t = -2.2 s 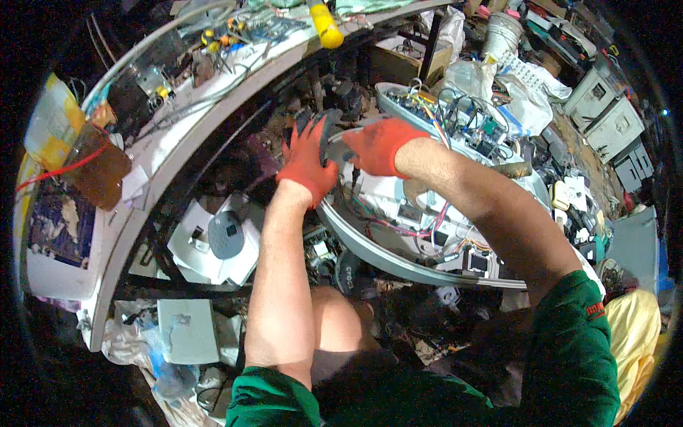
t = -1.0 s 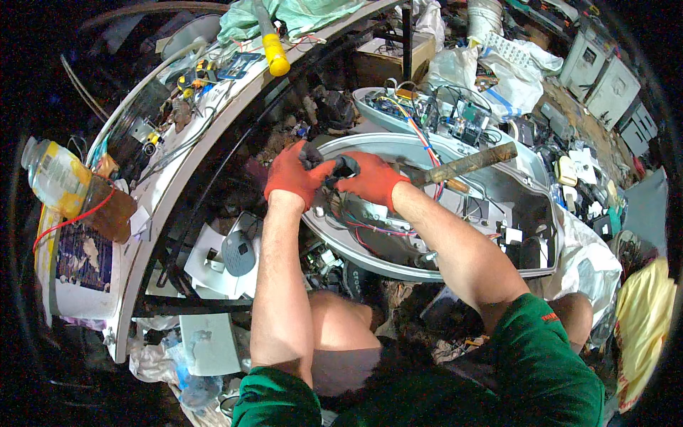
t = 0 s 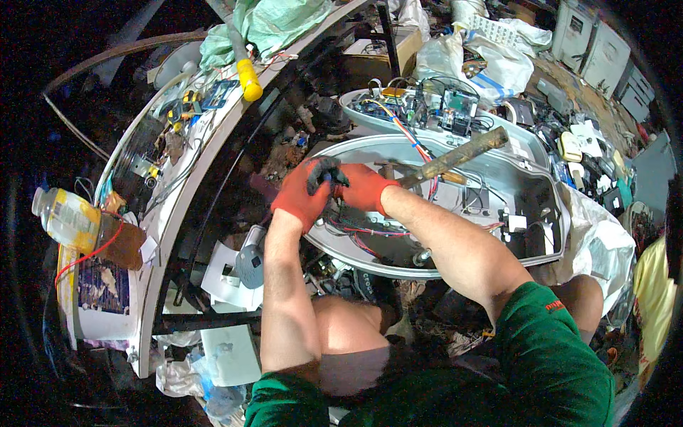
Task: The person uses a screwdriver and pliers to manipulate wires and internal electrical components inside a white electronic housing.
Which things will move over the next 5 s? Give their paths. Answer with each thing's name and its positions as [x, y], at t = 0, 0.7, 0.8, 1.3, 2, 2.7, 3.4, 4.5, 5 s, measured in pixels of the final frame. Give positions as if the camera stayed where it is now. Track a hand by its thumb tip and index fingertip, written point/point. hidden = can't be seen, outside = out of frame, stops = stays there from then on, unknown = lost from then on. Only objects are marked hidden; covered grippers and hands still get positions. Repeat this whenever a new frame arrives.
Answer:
blue-handled screwdriver: [328, 178] [340, 155] [349, 141] [355, 134] [327, 181] [319, 192] [324, 193] [313, 187] [316, 188]
left hand: [328, 183]/[319, 163] [315, 181]/[305, 164] [327, 190]/[317, 166] [323, 187]/[318, 166] [308, 184]/[304, 171] [307, 193]/[302, 176] [321, 175]/[292, 170] [307, 190]/[296, 179] [309, 195]/[294, 178]
right hand: [332, 194]/[328, 184] [338, 168]/[347, 141] [346, 154]/[353, 137] [345, 150]/[358, 125] [332, 197]/[328, 162] [326, 207]/[320, 186] [322, 209]/[321, 193] [319, 203]/[310, 194] [324, 200]/[310, 188]

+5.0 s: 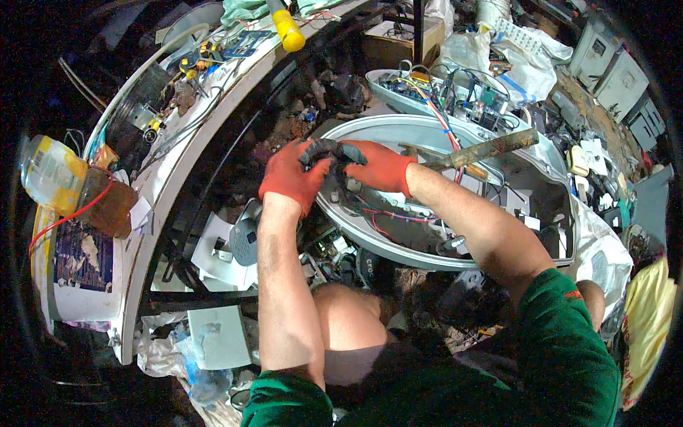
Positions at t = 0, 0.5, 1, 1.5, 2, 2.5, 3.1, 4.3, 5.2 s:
blue-handled screwdriver: [337, 160] [342, 166] [337, 166] [337, 159] [336, 161] [337, 156] [344, 160] [392, 98] [356, 148]
left hand: [330, 167]/[314, 147] [333, 155]/[313, 135] [334, 157]/[318, 139] [338, 165]/[325, 145] [336, 168]/[325, 141] [338, 162]/[325, 147] [336, 157]/[323, 144] [377, 160]/[361, 149] [328, 159]/[321, 137]
right hand: [345, 175]/[330, 160] [335, 184]/[329, 173] [339, 181]/[330, 173] [345, 179]/[338, 167] [343, 180]/[334, 168] [344, 178]/[336, 167] [343, 175]/[338, 162] [383, 117]/[390, 96] [361, 167]/[352, 124]

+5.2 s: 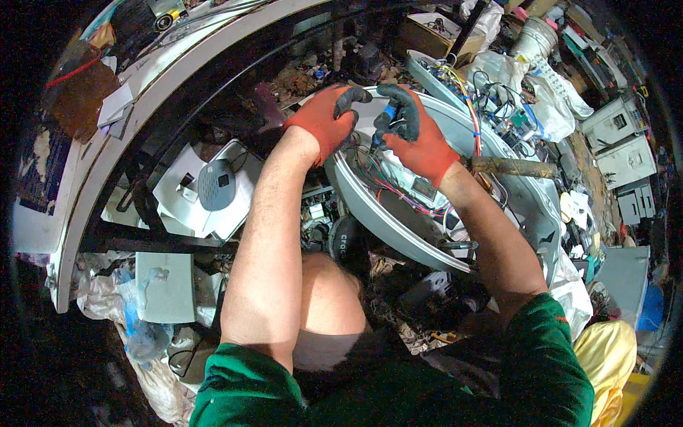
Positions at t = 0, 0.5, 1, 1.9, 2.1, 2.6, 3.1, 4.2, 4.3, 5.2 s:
blue-handled screwdriver: [388, 114] [380, 122] [371, 129] [371, 132] [372, 132] [385, 136] [381, 128] [377, 142] stops
left hand: [354, 115]/[353, 90] [354, 116]/[355, 90] [356, 128]/[356, 108] [365, 150]/[369, 109] [357, 151]/[359, 110] [383, 151]/[389, 93] [380, 139]/[383, 79] [397, 127]/[376, 97] [399, 124]/[377, 96] [383, 127]/[370, 105]
right hand: [386, 136]/[393, 90] [380, 145]/[380, 96] [388, 138]/[389, 111] [388, 150]/[370, 119] [383, 148]/[377, 114] [392, 147]/[375, 114] [389, 136]/[378, 109] [381, 154]/[369, 133] [381, 151]/[369, 129] [376, 154]/[365, 133]

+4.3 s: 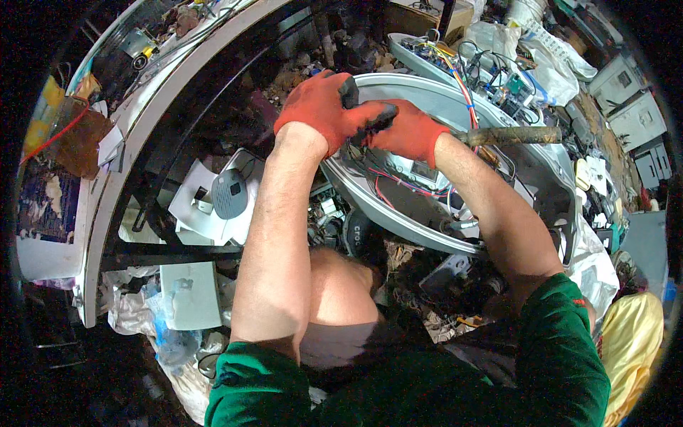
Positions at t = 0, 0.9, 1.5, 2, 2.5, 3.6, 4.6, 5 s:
blue-handled screwdriver: [361, 130] [360, 128] [363, 100] [392, 70] [371, 126] [564, 191] [573, 171] [575, 170]
rusty claw hammer: [498, 136] [498, 136] [498, 136] [498, 136] [498, 136] [498, 136] [512, 154] [550, 225]
small gray metal plate: hidden hidden hidden hidden hidden [548, 199] [562, 197] [564, 196]
left hand: [379, 110]/[354, 86] [363, 115]/[348, 96] [359, 108]/[352, 71] [348, 124]/[347, 94] [345, 119]/[348, 93] [364, 155]/[366, 138] [424, 151]/[404, 111] [425, 162]/[429, 152]
right hand: [368, 140]/[355, 120] [363, 143]/[350, 125] [365, 125]/[359, 106] [386, 93]/[381, 75] [381, 144]/[387, 131] [566, 208]/[567, 180] [582, 193]/[577, 163] [580, 200]/[579, 158]

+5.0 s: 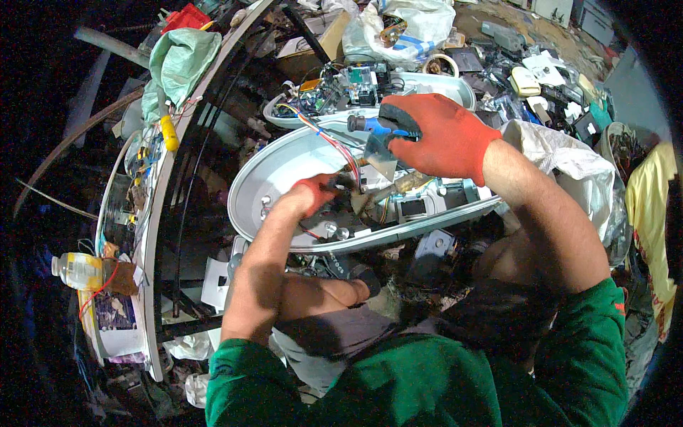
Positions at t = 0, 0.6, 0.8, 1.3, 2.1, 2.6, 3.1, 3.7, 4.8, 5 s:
blue-handled screwdriver: [375, 126] [374, 130] [359, 133] [383, 128] [368, 132] stops
wooden-handled screwdriver: hidden [359, 162] [346, 162] [344, 194] [383, 219] stops
small gray metal plate: [380, 157] [380, 158] [367, 161] [389, 157] [377, 160] [382, 159] stops
left hand: [328, 188]/[332, 177] [349, 178]/[343, 161] [336, 177]/[333, 159] [311, 207]/[311, 190] [321, 178]/[321, 173] [326, 187]/[330, 163] [337, 177]/[337, 159] [340, 178]/[340, 168] [344, 181]/[343, 167] [345, 182]/[339, 165]
right hand: [395, 147]/[385, 107] [397, 143]/[386, 109] [383, 145]/[373, 110] [406, 141]/[395, 107] [393, 140]/[384, 118] [396, 139]/[394, 127] stops

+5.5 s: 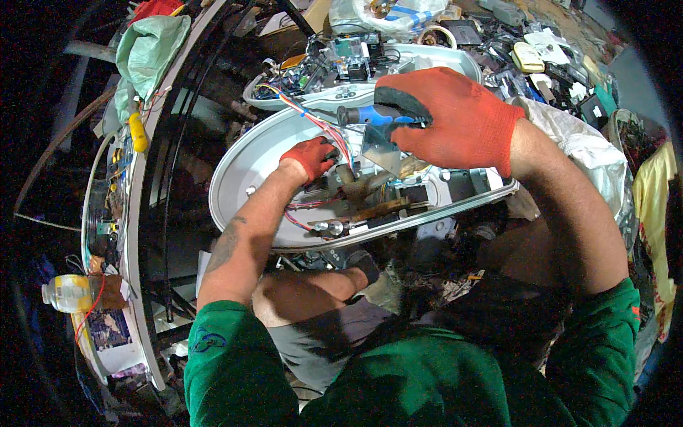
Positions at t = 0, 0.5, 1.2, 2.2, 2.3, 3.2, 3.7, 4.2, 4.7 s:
blue-handled screwdriver: [366, 114] [370, 113] [407, 113] [386, 114] [381, 121] [377, 113] [382, 111] [380, 112] [418, 104]
small gray metal plate: [382, 148] [385, 148] [399, 144] [391, 148] [387, 154] [389, 144] [394, 143] [392, 146] [411, 136]
left hand: [332, 165]/[328, 151] [301, 159]/[294, 145] [127, 189]/[124, 179] [285, 159]/[283, 143] [301, 160]/[300, 145] [308, 163]/[311, 147] [303, 160]/[301, 149] [309, 166]/[307, 156] [282, 140]/[268, 125]
right hand: [402, 125]/[394, 109] [408, 123]/[396, 105] [426, 131]/[411, 86] [413, 130]/[396, 84] [406, 136]/[389, 93] [412, 125]/[395, 97] [418, 120]/[403, 102] [414, 123]/[401, 101] [436, 126]/[421, 74]

